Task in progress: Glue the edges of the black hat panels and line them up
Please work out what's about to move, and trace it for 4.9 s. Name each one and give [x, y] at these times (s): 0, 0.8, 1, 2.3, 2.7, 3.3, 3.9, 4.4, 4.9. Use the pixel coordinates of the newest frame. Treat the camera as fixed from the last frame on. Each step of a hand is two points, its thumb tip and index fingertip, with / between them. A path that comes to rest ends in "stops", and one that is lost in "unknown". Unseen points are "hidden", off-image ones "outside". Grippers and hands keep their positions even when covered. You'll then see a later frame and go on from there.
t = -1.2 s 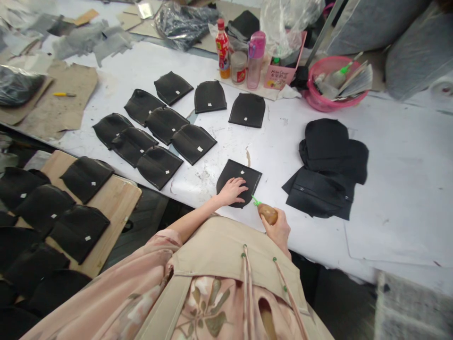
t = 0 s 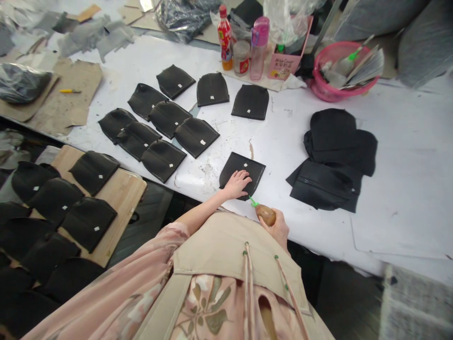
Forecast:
glue bottle with green nozzle: [265, 213] [263, 215] [262, 214] [270, 208] [285, 210] [273, 213] [272, 213] [270, 213] [268, 214]
left hand: [246, 194]/[251, 181] [246, 193]/[251, 182] [246, 193]/[250, 182] [245, 191]/[250, 182] [253, 187]/[252, 177] [256, 185]/[253, 175] [251, 192]/[253, 175] stops
right hand: [260, 216]/[270, 209] [258, 219]/[268, 211] [259, 218]/[268, 211] [267, 212]/[276, 207] [288, 212]/[286, 210] [270, 216]/[281, 213] [268, 216]/[280, 211] [266, 216]/[277, 211] [263, 217]/[274, 212]

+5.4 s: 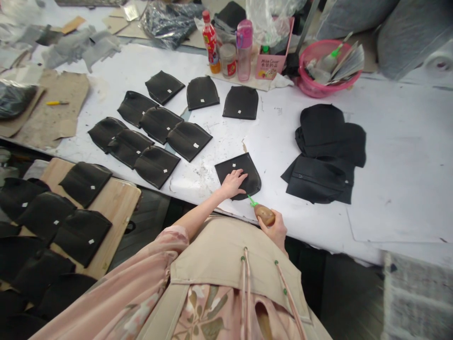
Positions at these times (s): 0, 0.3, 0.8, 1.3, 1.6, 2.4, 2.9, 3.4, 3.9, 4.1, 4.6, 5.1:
glue bottle with green nozzle: [263, 213] [264, 214] [262, 215] [259, 215] [259, 215] [254, 214] [259, 215] [259, 217] [272, 213] [271, 213] [270, 214] [268, 217]
right hand: [259, 218]/[269, 211] [259, 218]/[269, 211] [258, 219]/[268, 212] [255, 220]/[264, 211] [255, 220]/[264, 211] [250, 218]/[259, 209] [255, 220]/[264, 211] [255, 221]/[264, 212] [272, 216]/[277, 214] [268, 218]/[278, 212] [270, 217]/[276, 214] [263, 220]/[274, 213]

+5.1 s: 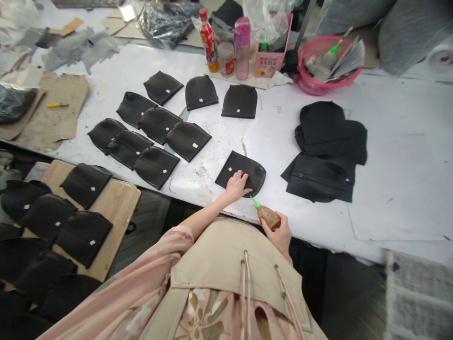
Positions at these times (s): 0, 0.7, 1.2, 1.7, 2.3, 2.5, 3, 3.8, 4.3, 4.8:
glue bottle with green nozzle: [268, 216] [267, 214] [266, 213] [266, 213] [267, 215] [266, 216] [262, 215] [259, 214] [252, 213] [243, 211]
left hand: [251, 189]/[247, 177] [249, 194]/[248, 176] [249, 194]/[247, 175] [250, 193]/[248, 176] [249, 194]/[248, 176] [247, 194]/[248, 176] [247, 193]/[248, 176] [224, 182]/[223, 179] [227, 185]/[225, 182] [228, 185]/[226, 182]
right hand: [263, 219]/[274, 213] [263, 217]/[273, 210] [263, 216]/[273, 209] [264, 217]/[273, 210] [263, 218]/[273, 210] [262, 218]/[272, 211] [258, 218]/[268, 210] [254, 218]/[265, 210] [248, 217]/[257, 208] [240, 215]/[247, 205]

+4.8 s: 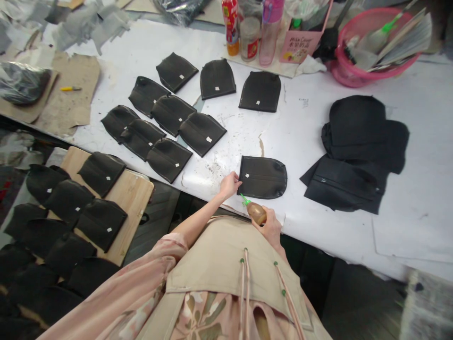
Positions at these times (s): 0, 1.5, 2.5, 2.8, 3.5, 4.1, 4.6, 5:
glue bottle with green nozzle: [256, 212] [309, 209] [306, 199] [305, 198] [322, 210] [347, 226] [347, 218] [318, 215]
black hat panel: [263, 178] [262, 178] [251, 118] [251, 128] stops
black hat panel: [344, 186] [344, 186] [344, 186] [344, 186] [344, 186] [351, 186] [277, 193] [274, 191]
left hand: [240, 183]/[238, 180] [245, 179]/[248, 173] [250, 135]/[248, 125] [253, 147]/[250, 138] [306, 165]/[310, 164] [321, 183]/[322, 178] [256, 184]/[257, 187] [278, 211]/[283, 200]
right hand: [253, 217]/[261, 207] [320, 213]/[308, 205] [314, 200]/[305, 198] [313, 199]/[305, 198] [331, 214]/[317, 208] [357, 231]/[341, 221] [358, 224]/[339, 213] [327, 219]/[315, 213]

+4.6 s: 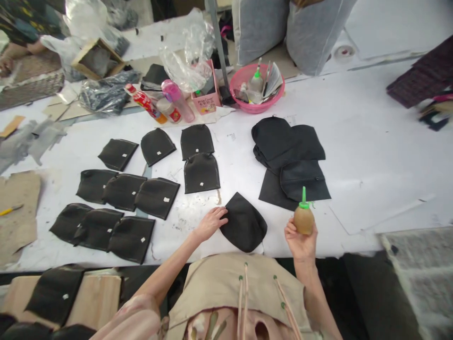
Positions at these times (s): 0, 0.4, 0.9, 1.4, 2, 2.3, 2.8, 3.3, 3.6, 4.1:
glue bottle with green nozzle: [304, 219] [283, 227] [285, 236] [293, 244] [282, 236] stops
black hat panel: [243, 222] [240, 221] [240, 219] [244, 230] [251, 224] [251, 221] [257, 216] stops
left hand: [224, 221]/[227, 223] [253, 239]/[253, 224] [257, 237]/[256, 237] [255, 245]/[257, 247] [249, 197]/[252, 195] [249, 227]/[253, 221] [258, 202]/[263, 198] [261, 207]/[262, 206] [262, 202]/[263, 198] [261, 199]/[261, 199]
right hand: [312, 221]/[298, 216] [289, 228]/[281, 225] [292, 237]/[283, 232] [302, 247]/[290, 240] [291, 238]/[280, 233] stops

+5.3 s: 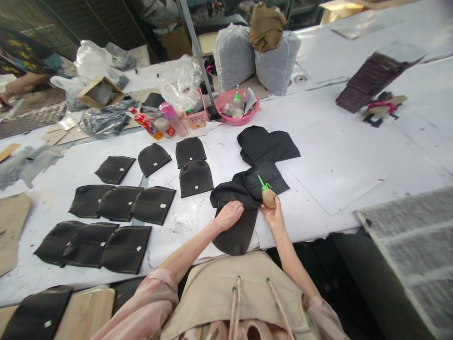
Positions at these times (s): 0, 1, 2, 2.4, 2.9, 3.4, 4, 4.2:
glue bottle with green nozzle: [269, 196] [293, 190] [282, 218] [260, 212] [245, 210] [246, 210] [253, 213] [265, 219]
black hat panel: [266, 178] [273, 174] [293, 176] stops
left hand: [241, 211]/[241, 212] [241, 214]/[241, 212] [237, 209]/[236, 204] [231, 224]/[229, 214] [226, 232]/[226, 237] [242, 237]/[238, 230] [236, 250]/[235, 255] [229, 234]/[232, 236]
right hand: [275, 198]/[272, 197] [301, 192]/[298, 190] [287, 219]/[288, 218] [265, 211]/[263, 208] [250, 209]/[247, 208] [253, 209]/[248, 209] [258, 211]/[254, 213] [269, 219]/[267, 217]

